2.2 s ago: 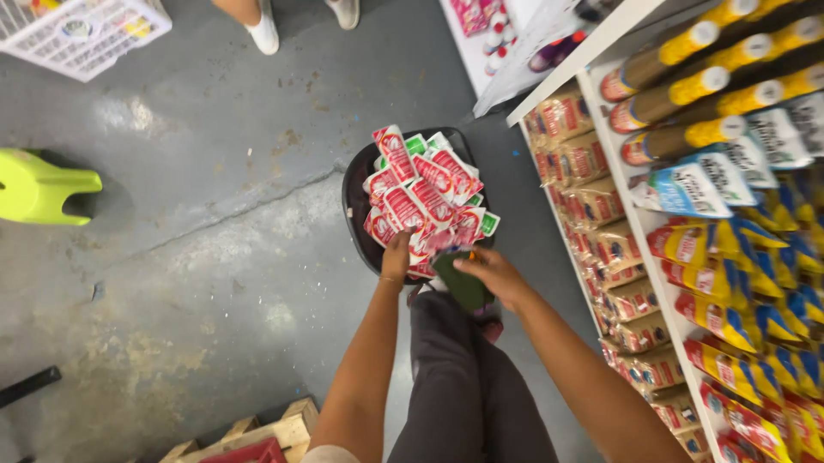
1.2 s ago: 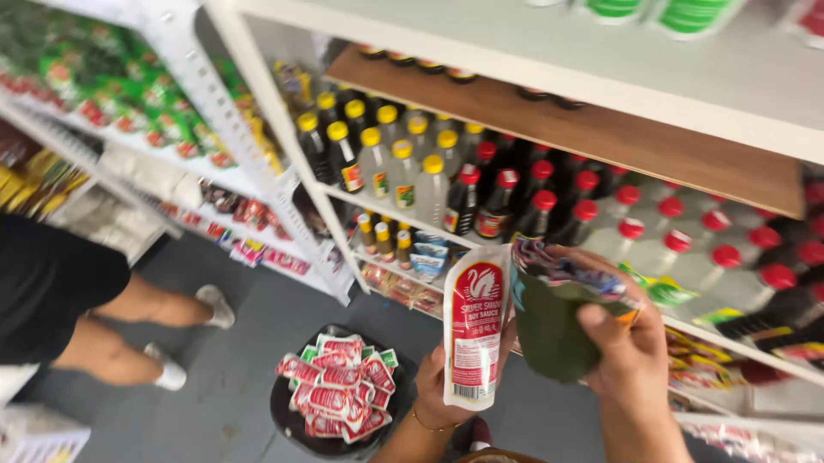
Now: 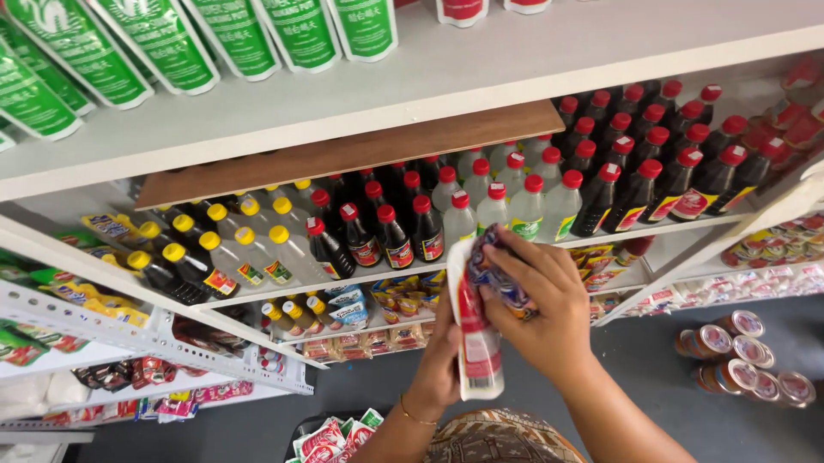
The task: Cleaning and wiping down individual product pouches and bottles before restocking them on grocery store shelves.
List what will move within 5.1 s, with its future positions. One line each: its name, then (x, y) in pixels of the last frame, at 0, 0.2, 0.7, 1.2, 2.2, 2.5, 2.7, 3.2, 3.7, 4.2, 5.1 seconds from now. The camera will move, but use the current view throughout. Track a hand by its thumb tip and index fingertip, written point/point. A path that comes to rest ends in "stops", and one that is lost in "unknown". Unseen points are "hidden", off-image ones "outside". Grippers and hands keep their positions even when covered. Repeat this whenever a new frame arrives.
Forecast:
dark green cloth with patterned side: (500, 274) (453, 320) (410, 359) (392, 328) (362, 335) (371, 412) (355, 347) (367, 368) (391, 382) (374, 331) (346, 346)
red and white soy sauce pouch: (474, 324) (438, 334) (408, 352) (405, 378) (393, 373) (316, 355) (367, 372) (343, 356) (322, 351) (358, 350) (385, 355)
left hand: (458, 329)/(469, 271) (431, 328)/(436, 266) (363, 370)/(399, 287) (354, 385)/(397, 333) (335, 356)/(373, 302) (261, 352)/(266, 296) (323, 350)/(350, 300) (295, 344)/(322, 290) (258, 349)/(283, 287) (285, 335)/(342, 280) (333, 366)/(369, 323)
right hand: (489, 293)/(488, 250) (451, 346)/(441, 307) (412, 380)/(392, 343) (387, 346)/(371, 309) (376, 362)/(348, 330) (384, 435)/(352, 407) (358, 374)/(333, 341) (372, 391)/(347, 360) (395, 406)/(372, 376) (367, 341)/(350, 321) (352, 370)/(326, 337)

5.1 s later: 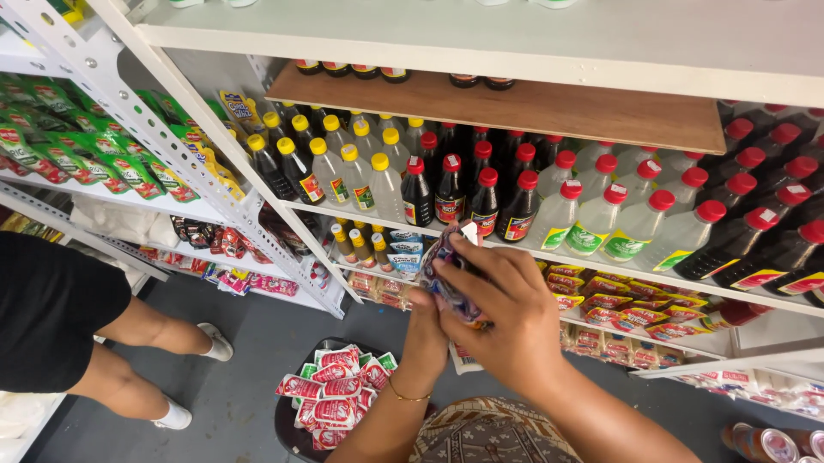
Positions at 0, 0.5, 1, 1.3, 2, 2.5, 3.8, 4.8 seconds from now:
dark green cloth with patterned side: (451, 280) (453, 328) (480, 365) (492, 347) (493, 320) (455, 356) (493, 310) (485, 333)
red and white soy sauce pouch: (460, 309) (400, 262) (399, 277) (421, 274) (446, 303) (431, 283) (463, 329) (468, 314)
left hand: (414, 297)/(452, 275) (361, 246)/(382, 201) (347, 255)/(376, 202) (403, 247)/(364, 213) (408, 261)/(466, 260) (385, 262)/(439, 246) (466, 350)/(472, 280) (435, 298)/(479, 270)
right hand: (445, 305)/(439, 264) (442, 349)/(439, 310) (483, 350)/(450, 295) (475, 355)/(467, 324) (484, 348)/(476, 283) (451, 389)/(438, 349) (477, 335)/(477, 283) (471, 357)/(465, 309)

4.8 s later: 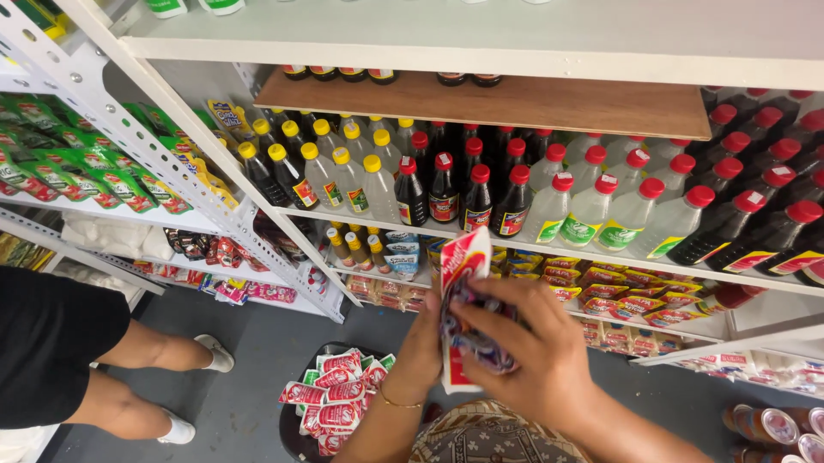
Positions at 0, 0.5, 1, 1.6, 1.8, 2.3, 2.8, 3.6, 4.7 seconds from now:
dark green cloth with patterned side: (479, 327) (450, 371) (485, 276) (475, 325) (507, 264) (478, 352) (484, 279) (468, 324) (568, 327)
red and white soy sauce pouch: (462, 309) (419, 278) (458, 320) (430, 296) (466, 320) (403, 284) (446, 298) (390, 266) (504, 250)
left hand: (428, 295)/(472, 265) (387, 273)/(412, 236) (430, 295)/(475, 275) (385, 272)/(444, 250) (430, 294)/(479, 282) (352, 268)/(397, 230) (409, 274)/(453, 249) (379, 261)/(379, 216) (502, 249)/(521, 203)
right hand: (467, 352)/(458, 304) (447, 398)/(430, 355) (475, 299)/(464, 253) (470, 352)/(454, 313) (492, 285)/(488, 240) (473, 377)/(450, 343) (475, 302)/(470, 259) (451, 339)/(453, 304) (545, 339)/(553, 303)

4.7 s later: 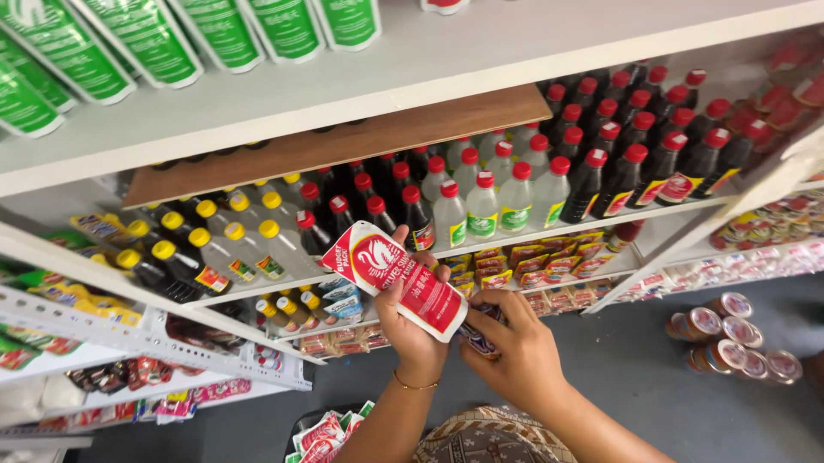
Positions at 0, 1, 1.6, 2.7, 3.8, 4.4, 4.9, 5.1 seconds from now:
dark green cloth with patterned side: (482, 329) (555, 274) (541, 284) (513, 295) (538, 332) (665, 187) outside outside
red and white soy sauce pouch: (399, 282) (532, 318) (513, 319) (493, 305) (458, 276) (592, 126) outside outside
left hand: (396, 282)/(401, 232) (493, 284)/(549, 277) (473, 289)/(527, 277) (469, 285)/(503, 267) (427, 263)/(458, 239) (561, 132)/(558, 133) outside outside
right hand: (467, 348)/(461, 313) (544, 289)/(545, 250) (525, 302)/(520, 264) (502, 318)/(497, 278) (531, 341)/(497, 295) (671, 175)/(634, 125) outside outside

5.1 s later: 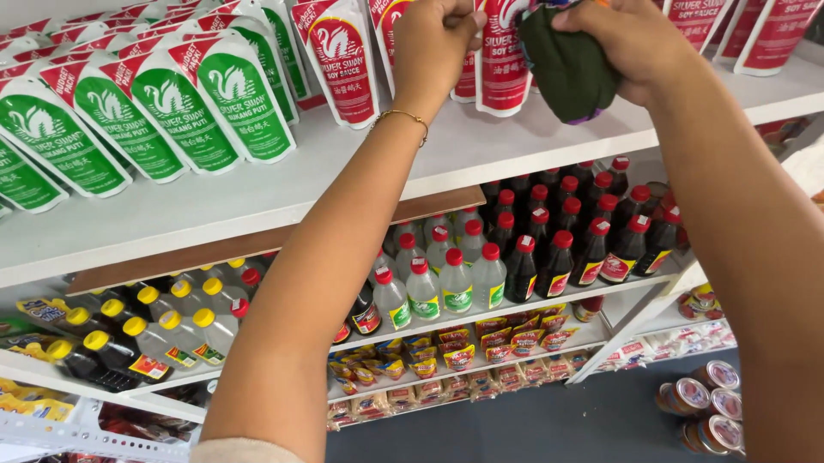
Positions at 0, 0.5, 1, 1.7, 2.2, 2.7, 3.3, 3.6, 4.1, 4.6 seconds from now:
dark green cloth with patterned side: (566, 62) (542, 65) (542, 67) (469, 111) (195, 440) outside outside outside outside outside
red and white soy sauce pouch: (503, 51) (489, 56) (489, 56) (332, 251) stops
left hand: (480, 17)/(481, 13) (461, 30)/(465, 30) (462, 28)/(465, 28) (420, 131)/(420, 123) (188, 462)/(184, 461) outside outside outside outside outside
right hand: (571, 20)/(564, 24) (542, 33)/(533, 34) (541, 34)/(531, 40) (460, 103)/(472, 73) (195, 453)/(163, 432) outside outside outside outside outside

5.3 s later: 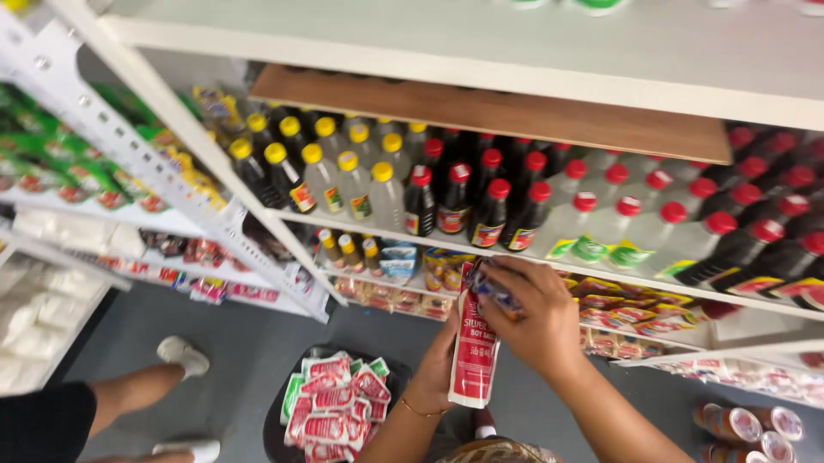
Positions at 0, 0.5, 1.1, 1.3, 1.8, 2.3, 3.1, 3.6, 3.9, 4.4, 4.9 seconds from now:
dark green cloth with patterned side: (497, 291) (607, 319) (583, 368) (561, 394) (568, 379) (583, 401) (611, 366) (628, 360) (629, 356) (646, 334) (575, 375)
red and white soy sauce pouch: (475, 338) (555, 354) (549, 337) (524, 314) (521, 301) (498, 302) (561, 363) (568, 375) (568, 369) (571, 371) (547, 340)
left hand: (453, 312)/(484, 303) (540, 318)/(583, 308) (522, 303)/(565, 315) (488, 287)/(551, 263) (528, 307)/(462, 237) (476, 307)/(500, 286) (557, 360)/(555, 285) (566, 373)/(561, 293) (561, 365)/(565, 289) (569, 363)/(572, 287) (532, 329)/(548, 262)
right hand: (487, 300)/(488, 268) (596, 337)/(609, 299) (567, 377)/(575, 341) (545, 412)/(548, 373) (537, 376)/(548, 319) (560, 375)/(553, 354) (592, 380)/(609, 337) (600, 373)/(620, 330) (601, 369)/(620, 327) (618, 345)/(636, 303) (560, 397)/(563, 356)

